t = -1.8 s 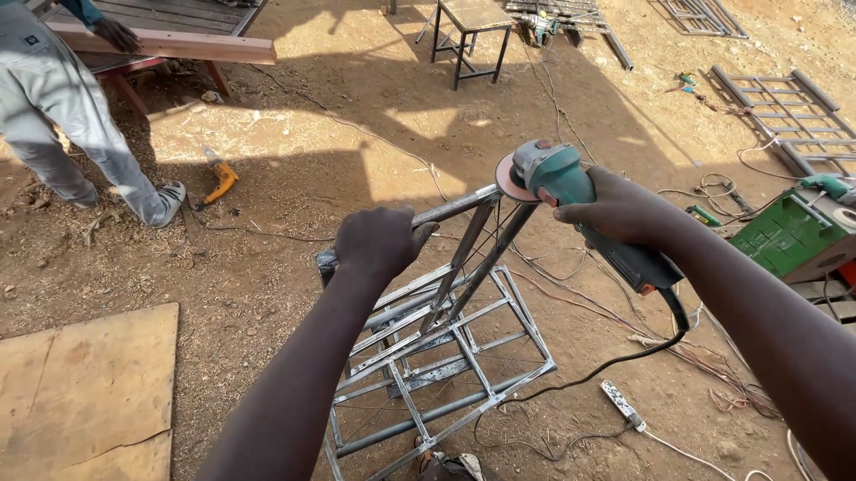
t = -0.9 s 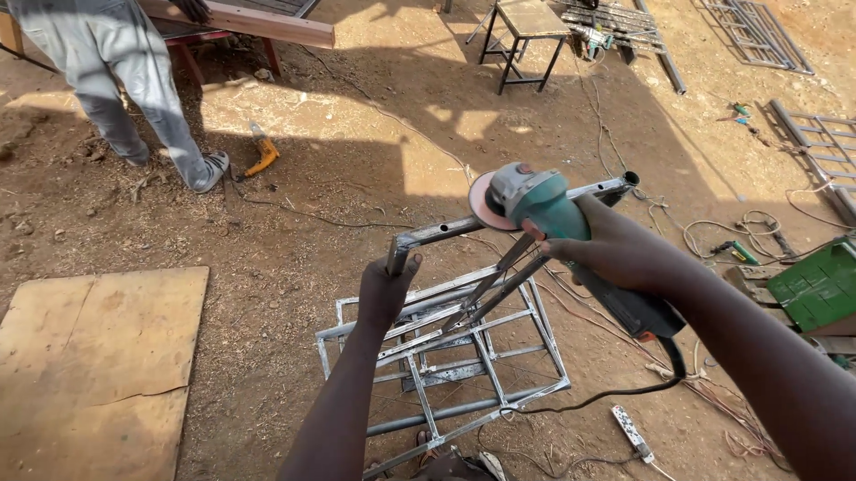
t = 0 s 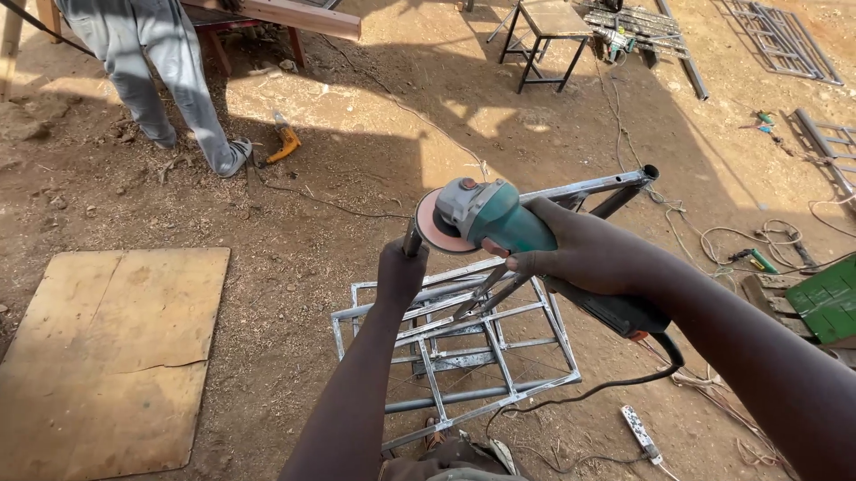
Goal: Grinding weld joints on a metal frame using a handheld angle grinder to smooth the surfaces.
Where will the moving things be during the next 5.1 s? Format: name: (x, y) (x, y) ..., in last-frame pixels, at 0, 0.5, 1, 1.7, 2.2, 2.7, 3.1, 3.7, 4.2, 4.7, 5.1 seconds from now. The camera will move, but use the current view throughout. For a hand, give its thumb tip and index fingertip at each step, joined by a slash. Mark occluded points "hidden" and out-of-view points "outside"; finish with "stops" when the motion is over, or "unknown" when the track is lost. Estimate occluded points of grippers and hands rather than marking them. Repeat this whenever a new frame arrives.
teal angle grinder: (531, 240) (546, 235) (529, 242) (530, 239) (565, 235) (726, 211) (674, 340) (633, 403) (622, 426) (559, 370) (443, 347)
welded metal frame with round top tube: (481, 274) (481, 274) (483, 275) (482, 272) (483, 270) (480, 259) (502, 231) (556, 234) (525, 255) (461, 330) (469, 339)
left hand: (422, 246)/(422, 260) (428, 247)/(428, 258) (431, 248)/(427, 260) (430, 247)/(424, 259) (421, 242)/(422, 257) (421, 244)/(412, 262) (461, 235)/(422, 203) (596, 183)/(569, 178) (481, 221)/(475, 232) (353, 374)/(344, 381) (361, 398)/(347, 396)
right hand: (507, 260)/(520, 218) (522, 257)/(535, 224) (513, 262)/(507, 217) (516, 263)/(512, 217) (543, 250)/(556, 213) (699, 215)/(721, 206) (660, 332)/(663, 332) (618, 397)/(616, 406) (613, 430)/(619, 445) (523, 385)/(532, 380) (434, 360)/(447, 349)

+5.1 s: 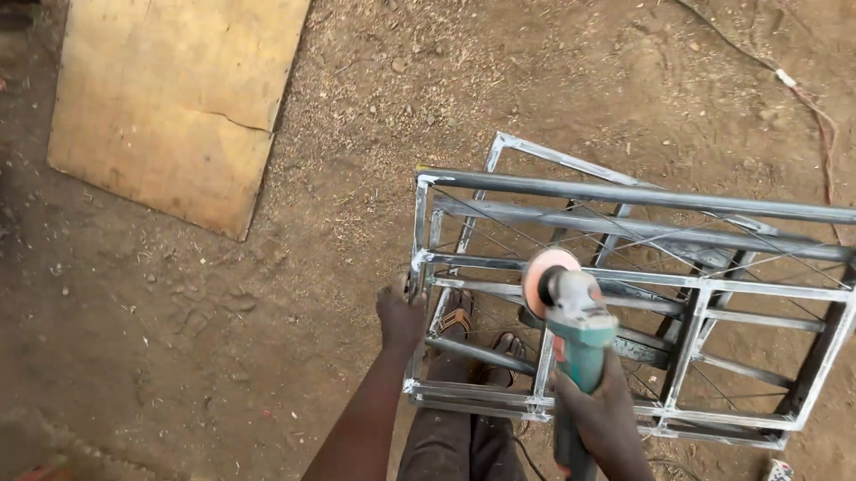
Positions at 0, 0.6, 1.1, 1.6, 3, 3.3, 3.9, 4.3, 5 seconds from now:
teal angle grinder: (579, 350) (449, 245) (436, 241) (441, 240) (436, 249) (438, 247) (437, 234) (436, 241) (437, 252)
welded metal frame with round top tube: (626, 307) (613, 290) (609, 281) (608, 284) (608, 283) (612, 281) (617, 283) stops
left hand: (419, 295)/(403, 276) (416, 316)/(411, 312) (414, 315)/(413, 313) (415, 315)/(412, 316) (414, 313)/(412, 317) (413, 314)/(412, 319) (415, 314)/(413, 320) (414, 315)/(411, 319) (413, 333)/(410, 338)
right hand: (550, 373)/(583, 349) (431, 272)/(456, 238) (425, 264)/(445, 236) (428, 265)/(446, 239) (425, 269)/(444, 250) (424, 269)/(445, 255) (429, 259)/(450, 235) (431, 266)/(449, 236) (428, 279)/(449, 255)

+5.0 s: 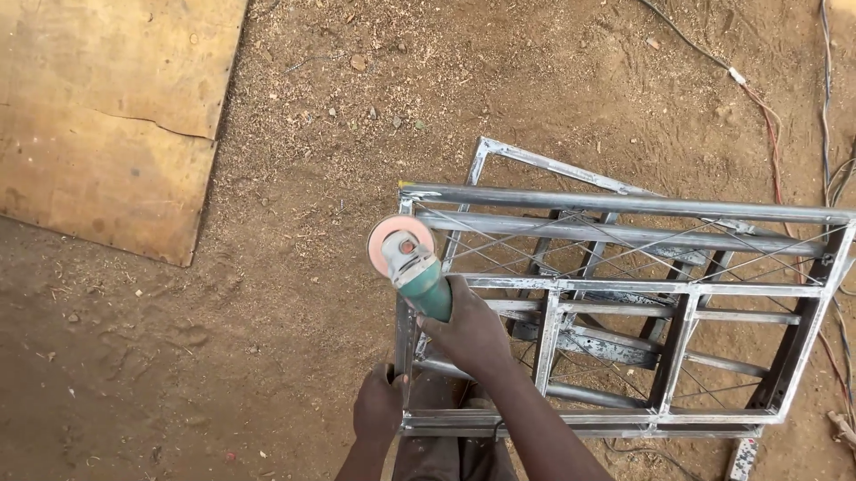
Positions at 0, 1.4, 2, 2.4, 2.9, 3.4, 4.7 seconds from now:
teal angle grinder: (428, 291) (545, 346) (563, 361) (568, 361) (571, 363) (578, 359) (585, 351)
welded metal frame with round top tube: (618, 307) (615, 317) (607, 308) (606, 307) (619, 311) (631, 321) (617, 326)
left hand: (401, 378)/(398, 384) (486, 383)/(500, 391) (524, 408)/(520, 395) (552, 412)/(537, 399) (553, 404)/(549, 398) (552, 389)/(565, 391) (579, 386)/(563, 383)
right hand: (422, 325)/(441, 293) (526, 359)/(544, 348) (549, 380)/(564, 369) (563, 385)/(575, 369) (560, 382)/(577, 370) (553, 372)/(577, 369) (568, 373)/(596, 348)

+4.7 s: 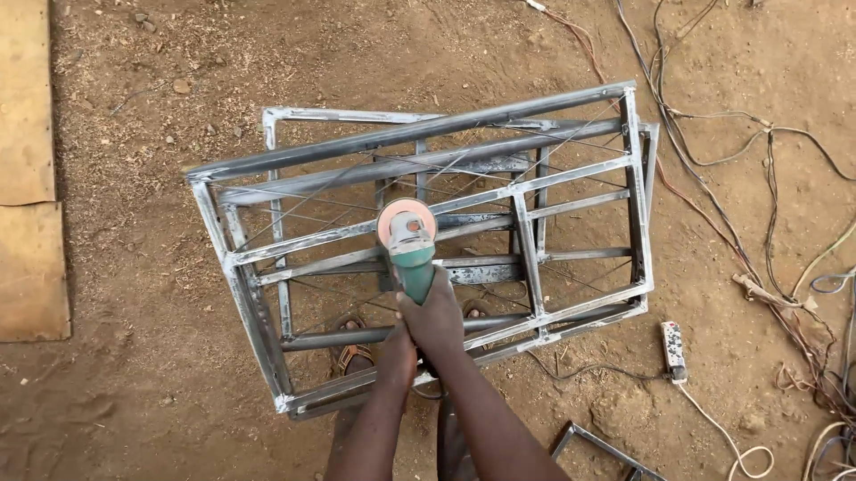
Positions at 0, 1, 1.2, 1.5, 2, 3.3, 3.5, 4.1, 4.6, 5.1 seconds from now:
teal angle grinder: (415, 274) (641, 213) (652, 204) (665, 197) (662, 191) (632, 163) (634, 163) (639, 140) (627, 168) (639, 172)
welded metal frame with round top tube: (441, 243) (469, 239) (465, 239) (453, 242) (457, 239) (439, 251) stops
left hand: (411, 306)/(419, 315) (534, 248)/(503, 228) (486, 231)/(461, 196) (469, 237)/(446, 198) (456, 238)/(451, 198) (437, 242)/(448, 224) stops
right hand: (398, 298)/(430, 270) (620, 222)/(643, 218) (632, 220)/(654, 209) (645, 209)/(669, 201) (647, 208)/(672, 191) (611, 185)/(645, 159) (613, 184)/(647, 158) (620, 160)/(649, 131) (614, 191)/(643, 155) (620, 184)/(651, 169)

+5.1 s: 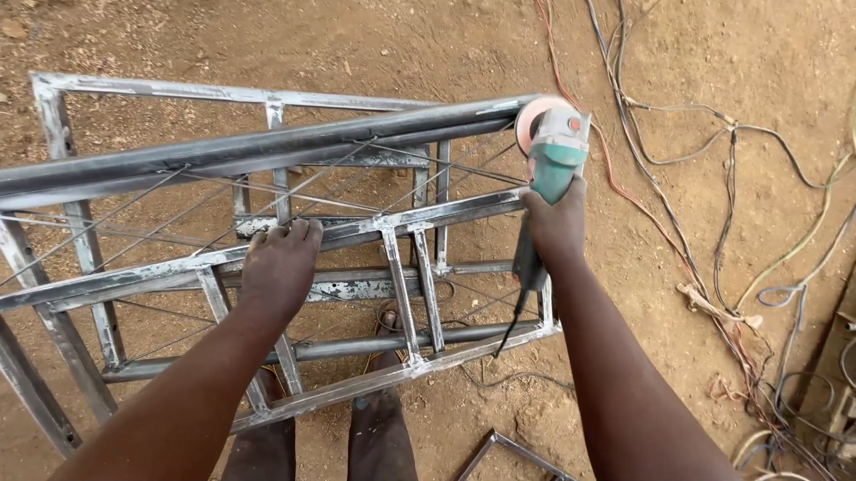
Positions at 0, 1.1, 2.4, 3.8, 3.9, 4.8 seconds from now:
teal angle grinder: (551, 180) (239, 193) outside (335, 310) (322, 314) (508, 268)
welded metal frame with round top tube: (301, 265) (276, 267) (222, 287) (319, 251) (319, 250) (302, 261)
left hand: (299, 254)/(314, 229) (184, 290)/(145, 262) (43, 366)/(59, 354) (112, 444)/(122, 428) (103, 445)/(113, 432) (106, 409)/(25, 406)
right hand: (525, 194)/(567, 177) (235, 233)/(263, 176) outside (307, 337)/(354, 302) (294, 346)/(339, 309) (475, 279)/(512, 271)

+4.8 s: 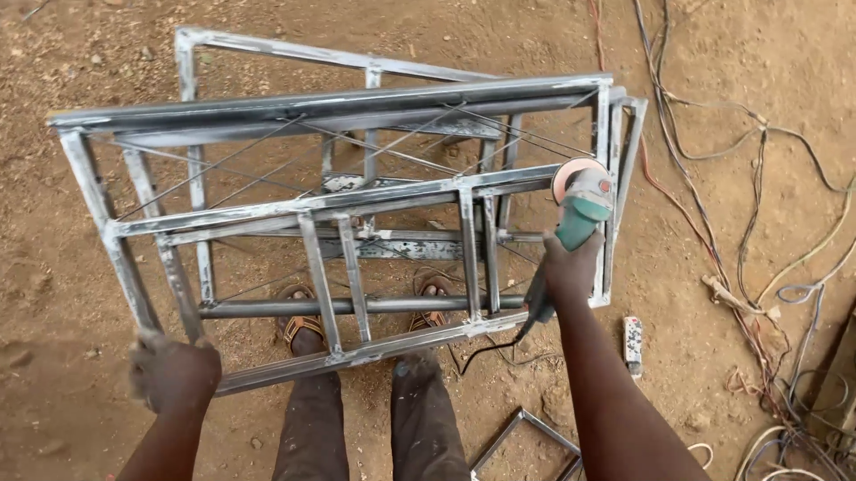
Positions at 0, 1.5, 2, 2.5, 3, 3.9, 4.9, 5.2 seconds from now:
teal angle grinder: (576, 227) (599, 376) (572, 400) (574, 396) (678, 371) (712, 343) (699, 338) (716, 360)
welded metal frame with round top tube: (374, 220) (398, 209) (400, 206) (507, 135) (548, 173) (540, 183) (494, 153) (493, 161)
left hand: (206, 340)/(138, 331) (369, 150)/(346, 111) (371, 131)/(369, 116) (303, 26)/outside (370, 86)/(349, 69) (374, 114)/(344, 95) (315, 59)/(302, 41) (309, 76)/(291, 55)
right hand: (545, 237)/(578, 232) (581, 377)/(596, 378) (551, 408)/(574, 403) (552, 408)/(568, 394) (649, 384)/(661, 359) (685, 364)/(699, 344) (678, 355)/(686, 323) (697, 379)/(692, 341)

